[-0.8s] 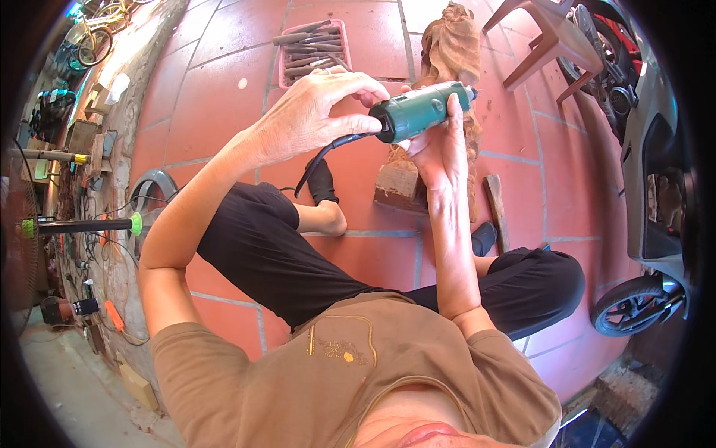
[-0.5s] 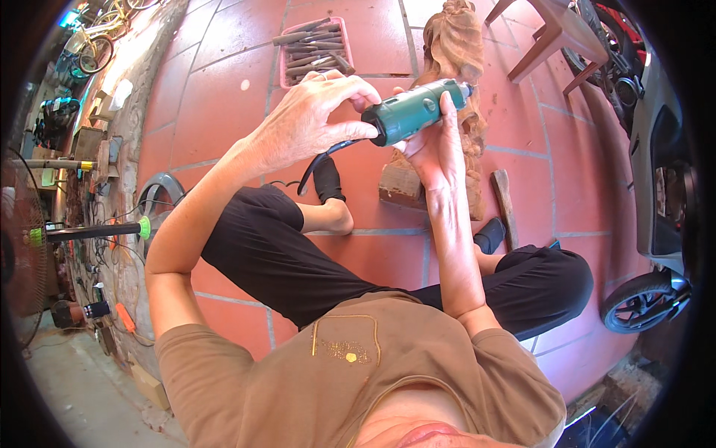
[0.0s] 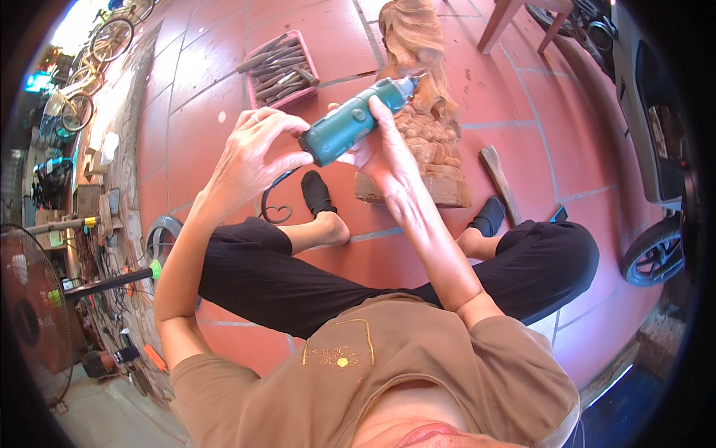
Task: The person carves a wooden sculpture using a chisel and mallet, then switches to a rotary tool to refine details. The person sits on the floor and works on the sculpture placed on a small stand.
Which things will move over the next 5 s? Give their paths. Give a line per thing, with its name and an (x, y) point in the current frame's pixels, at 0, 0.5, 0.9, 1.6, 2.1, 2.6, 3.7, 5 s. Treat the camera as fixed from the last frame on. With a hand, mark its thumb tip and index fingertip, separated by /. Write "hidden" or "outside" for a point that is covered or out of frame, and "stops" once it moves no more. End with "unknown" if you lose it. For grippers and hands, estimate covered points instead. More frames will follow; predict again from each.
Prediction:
green corded rotary tool: (351, 122) (337, 123) (327, 127) (330, 100) (360, 79) (373, 76) stops
left hand: (306, 157)/(303, 129) (292, 171)/(289, 129) (302, 183)/(304, 113) (304, 136)/(316, 83) (333, 102)/(352, 61) (350, 98)/(370, 57) (352, 99)/(368, 61) (350, 102)/(366, 64)
right hand: (376, 95)/(342, 101) (343, 110)/(325, 107) (310, 129)/(305, 119) (332, 93)/(311, 96) (365, 71)/(336, 71) (379, 67)/(353, 66) (381, 71)/(355, 73) (378, 73)/(349, 78)

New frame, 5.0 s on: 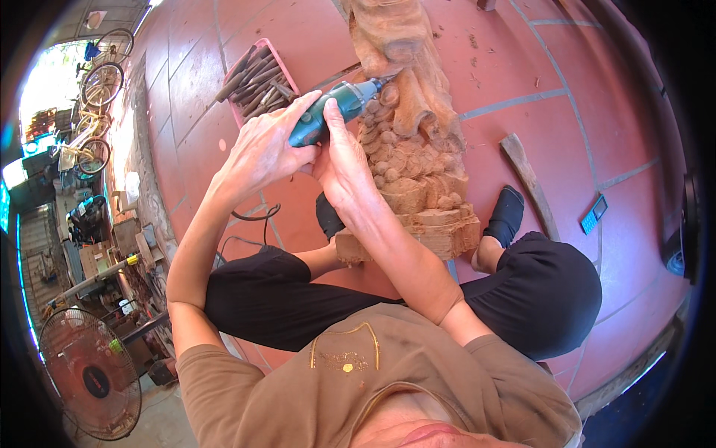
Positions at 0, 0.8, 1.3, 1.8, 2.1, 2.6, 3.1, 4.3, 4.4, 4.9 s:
left hand: (310, 149)/(317, 91) (304, 152)/(309, 94) (311, 142)/(319, 83) (319, 141)/(325, 81) (319, 141)/(324, 81) (312, 144)/(318, 86) (310, 147)/(317, 89) (303, 149)/(311, 92) (303, 149)/(310, 92) (295, 153)/(306, 92)
right hand: (334, 99)/(309, 108) (327, 103)/(301, 108) (335, 95)/(320, 96) (344, 91)/(317, 99) (344, 92)/(317, 99) (340, 93)/(313, 102) (336, 94)/(309, 107) (330, 97)/(299, 109) (329, 99)/(301, 107) (325, 99)/(296, 103)

